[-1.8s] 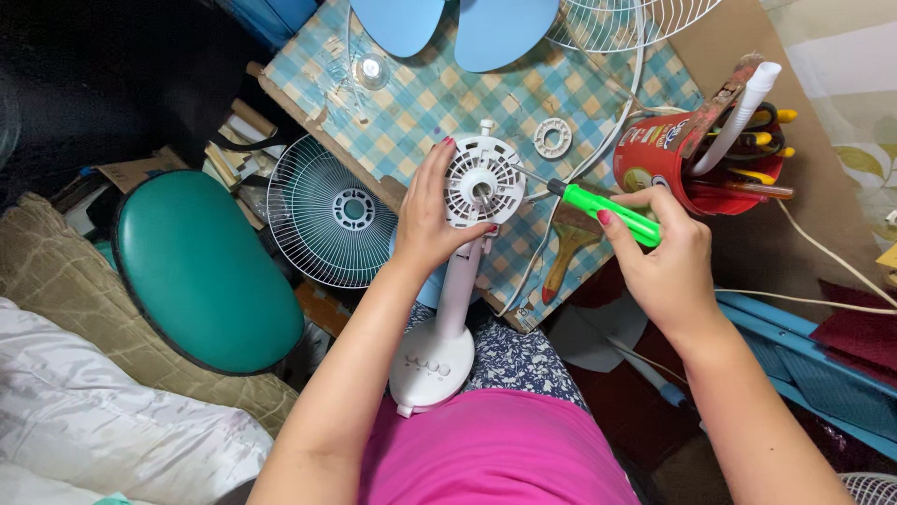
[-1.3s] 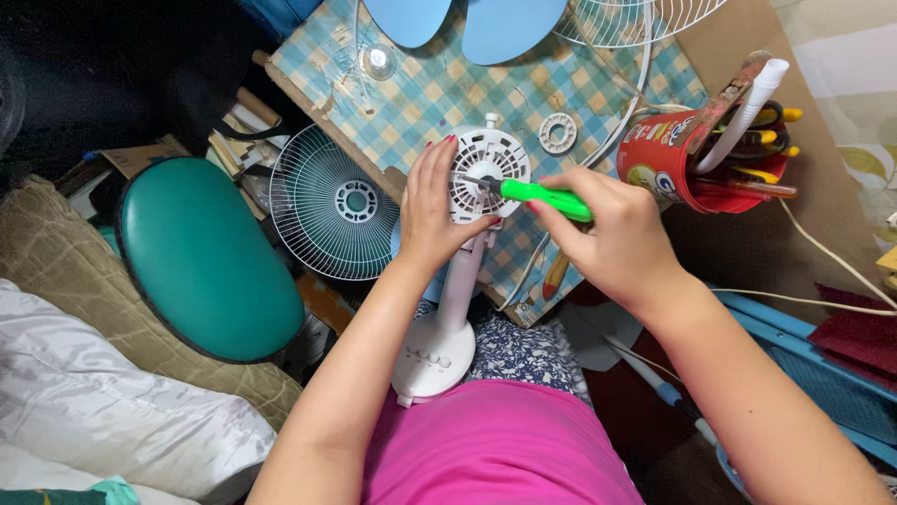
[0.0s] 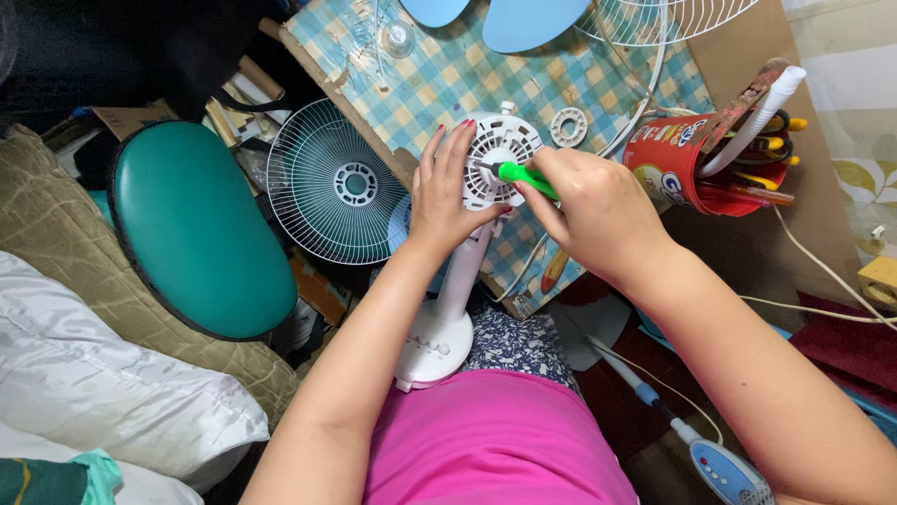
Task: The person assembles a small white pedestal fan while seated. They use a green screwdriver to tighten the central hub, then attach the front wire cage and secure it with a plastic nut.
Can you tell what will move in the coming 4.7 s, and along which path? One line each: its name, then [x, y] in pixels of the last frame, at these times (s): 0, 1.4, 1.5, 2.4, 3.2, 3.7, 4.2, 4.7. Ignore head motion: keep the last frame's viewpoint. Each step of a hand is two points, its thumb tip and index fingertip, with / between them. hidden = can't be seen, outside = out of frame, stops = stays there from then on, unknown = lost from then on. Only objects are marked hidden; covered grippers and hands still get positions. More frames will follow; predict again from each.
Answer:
green-handled screwdriver: [513, 173] [505, 176] [511, 178] [504, 169] [519, 171] [538, 161] [565, 148] [583, 195]
left hand: [506, 213]/[468, 126] [503, 217]/[467, 129] [504, 216]/[467, 129] [503, 219]/[462, 134] [502, 221]/[460, 137] [504, 214]/[463, 133] [502, 219]/[465, 134] [501, 242]/[473, 151]
right hand: [521, 190]/[541, 182] [522, 184]/[537, 168] [522, 189]/[540, 157] [506, 175]/[517, 131] [527, 155]/[556, 173] [521, 179]/[496, 171] [593, 177]/[613, 156] [545, 221]/[558, 218]

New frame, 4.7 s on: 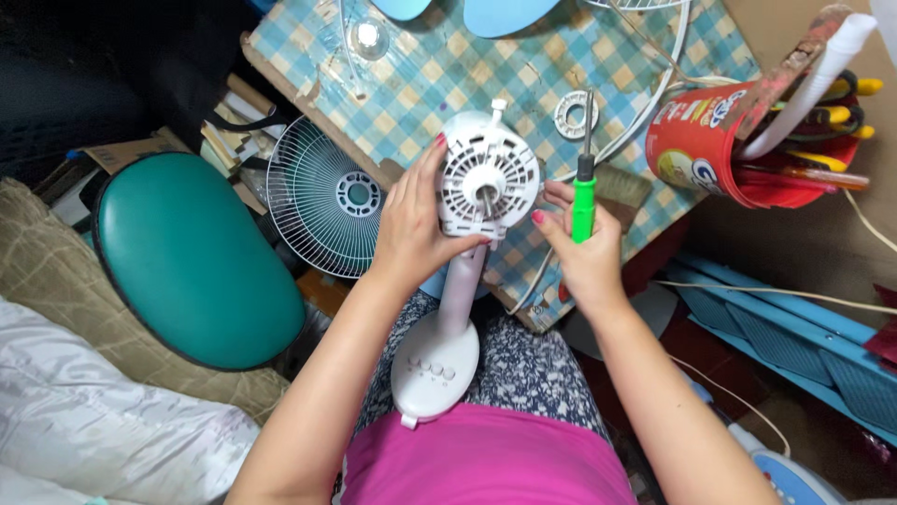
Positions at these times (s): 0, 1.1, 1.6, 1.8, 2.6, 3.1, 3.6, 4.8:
green-handled screwdriver: [584, 180] [612, 170] [539, 213] [495, 210] [478, 205] [468, 198] [481, 190] [628, 252]
left hand: [488, 244]/[440, 142] [494, 240]/[437, 144] [488, 240]/[432, 146] [485, 239]/[430, 144] [485, 240]/[429, 143] [486, 237]/[428, 142] [487, 241]/[428, 141] [451, 164]/[440, 160]
right hand: [540, 215]/[556, 210] [616, 190]/[594, 218] [578, 242]/[579, 210] [529, 236]/[526, 206] [507, 228]/[503, 200] [496, 212]/[522, 197] [504, 213]/[523, 187] [649, 271]/[659, 255]

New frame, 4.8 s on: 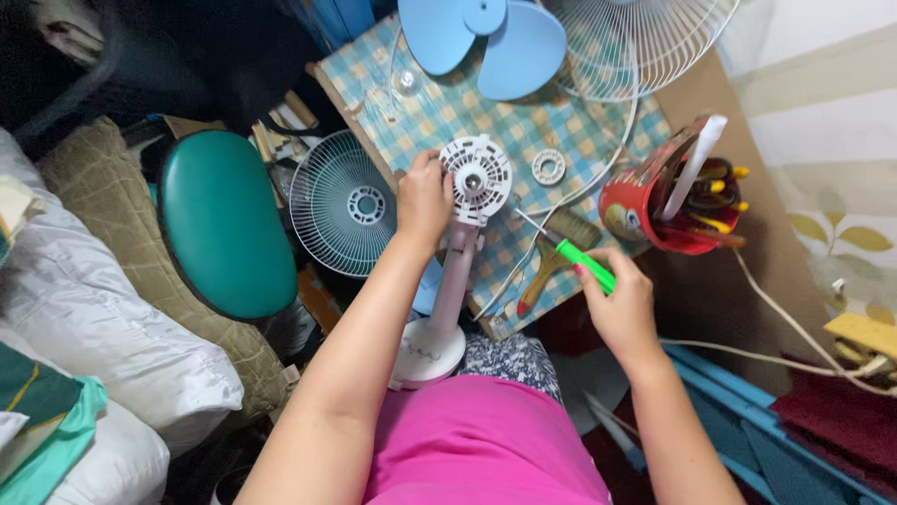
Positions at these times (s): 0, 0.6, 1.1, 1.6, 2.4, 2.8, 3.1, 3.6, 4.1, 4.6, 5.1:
green-handled screwdriver: [568, 251] [589, 245] [588, 249] [578, 246] [568, 247] [569, 248] [565, 248] [572, 219] [549, 155] [543, 167] [523, 146]
white fan body with motor and base: [457, 264] [457, 243] [454, 259] [457, 257] [470, 231] [467, 235] [466, 234] [469, 233] [460, 236] [456, 235] [448, 241]
left hand: [450, 174]/[443, 171] [444, 170]/[440, 167] [444, 172]/[437, 167] [448, 176]/[443, 170] [488, 143]/[489, 119] [488, 147]/[491, 125] [485, 146]/[490, 130] [467, 142]/[467, 121] [453, 156]/[456, 136] [450, 148]/[454, 125] [449, 145]/[454, 122]
right hand: [581, 266]/[589, 257] [601, 259]/[610, 248] [599, 261]/[607, 252] [589, 256]/[595, 247] [579, 258]/[584, 251] [580, 259]/[584, 252] [576, 260]/[580, 252] [561, 237]/[557, 249] [512, 177]/[518, 168] [556, 180]/[563, 184] [533, 165]/[541, 155]

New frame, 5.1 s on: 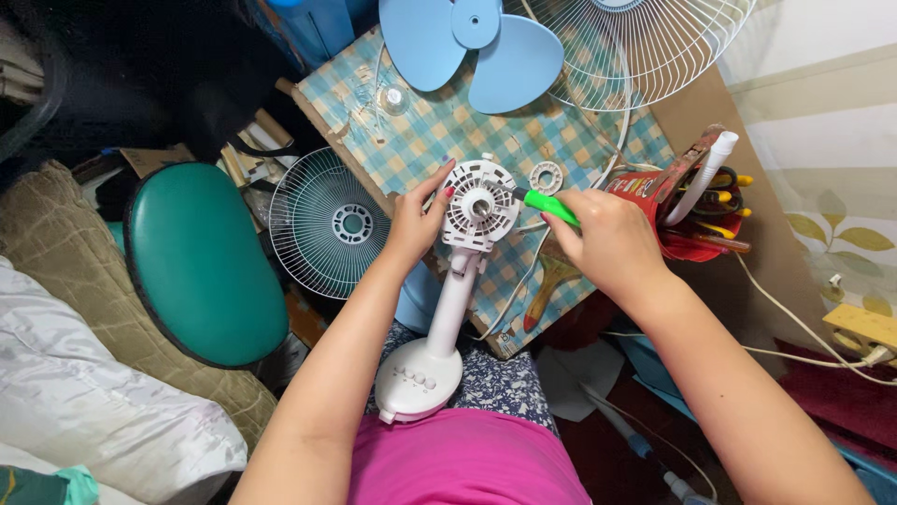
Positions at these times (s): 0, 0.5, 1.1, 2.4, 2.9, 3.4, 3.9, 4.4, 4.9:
green-handled screwdriver: [535, 199] [525, 196] [513, 189] [512, 176] [511, 178] [503, 181] [529, 193] [500, 191] [509, 185]
right hand: [548, 220]/[554, 207] [546, 215]/[548, 188] [519, 200]/[541, 176] [513, 170]/[551, 174] [520, 176]/[543, 174] [539, 183]/[525, 169] [529, 206]/[556, 177] [510, 200]/[522, 190] [536, 193]/[521, 179]

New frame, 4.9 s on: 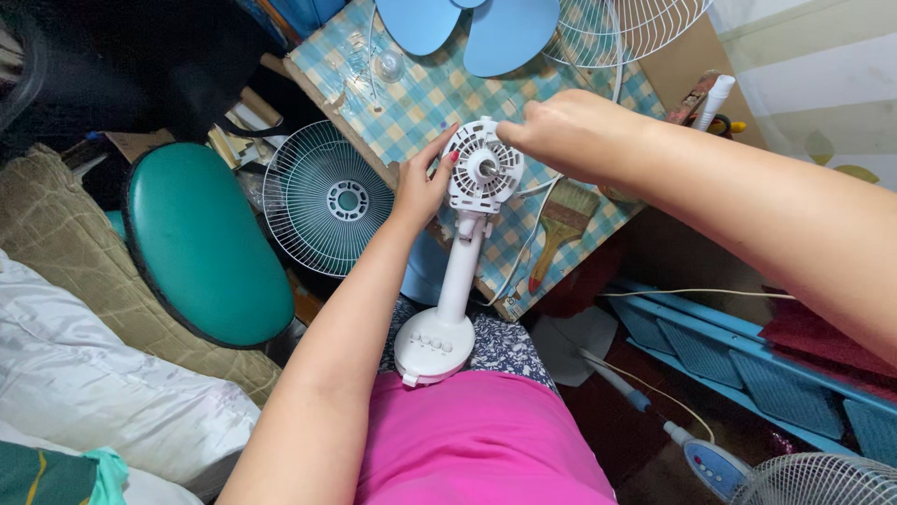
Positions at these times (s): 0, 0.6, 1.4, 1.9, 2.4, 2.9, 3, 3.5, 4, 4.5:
green-handled screwdriver: [512, 139] [520, 134] [517, 128] [518, 133] [525, 132] [518, 138] [524, 136] [536, 133] [516, 142] [532, 140]
right hand: [541, 144]/[525, 130] [521, 134]/[555, 125] [524, 118]/[552, 114] [554, 146]/[545, 130] [529, 125]/[556, 137] [547, 146]/[550, 139] [532, 148]/[551, 144] [537, 145]/[562, 124] [538, 152]/[539, 143] [535, 131]/[540, 151]

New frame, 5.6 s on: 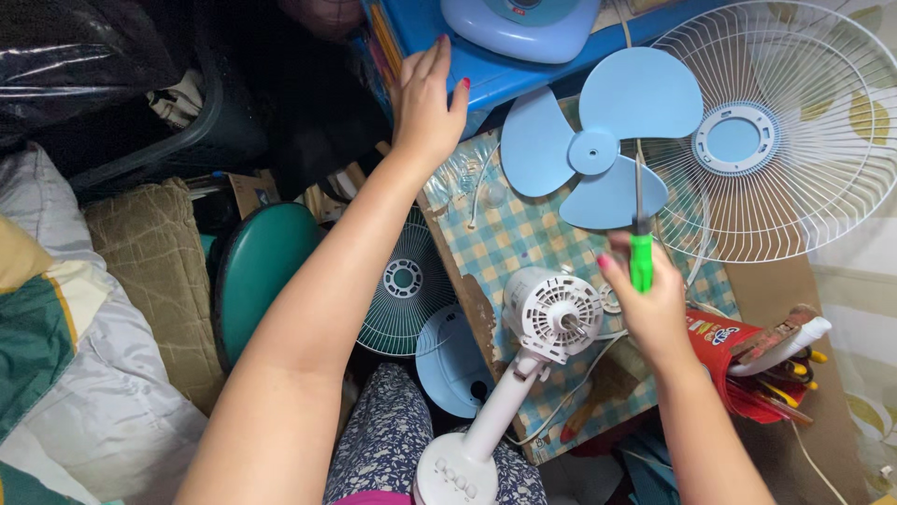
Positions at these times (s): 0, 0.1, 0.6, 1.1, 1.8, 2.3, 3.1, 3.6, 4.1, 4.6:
green-handled screwdriver: [641, 234] [636, 147] [607, 40] [600, 32] [597, 28] [635, 139] [651, 382] [645, 413] [623, 404] [611, 401]
left hand: [460, 82]/[442, 37] [459, 87]/[445, 37] [452, 89]/[444, 39] [487, 102]/[473, 56] [480, 113]/[470, 75] [465, 77]/[460, 68] [542, 350]/[544, 340] [551, 349]/[554, 342] stops
right hand: [604, 262]/[610, 248] [591, 182]/[595, 179] [552, 53]/[565, 68] [550, 44]/[551, 41] [547, 41]/[549, 43] [593, 151]/[592, 160] [622, 391]/[613, 406] [616, 417]/[614, 431] [595, 409]/[599, 423] [586, 408]/[593, 423]

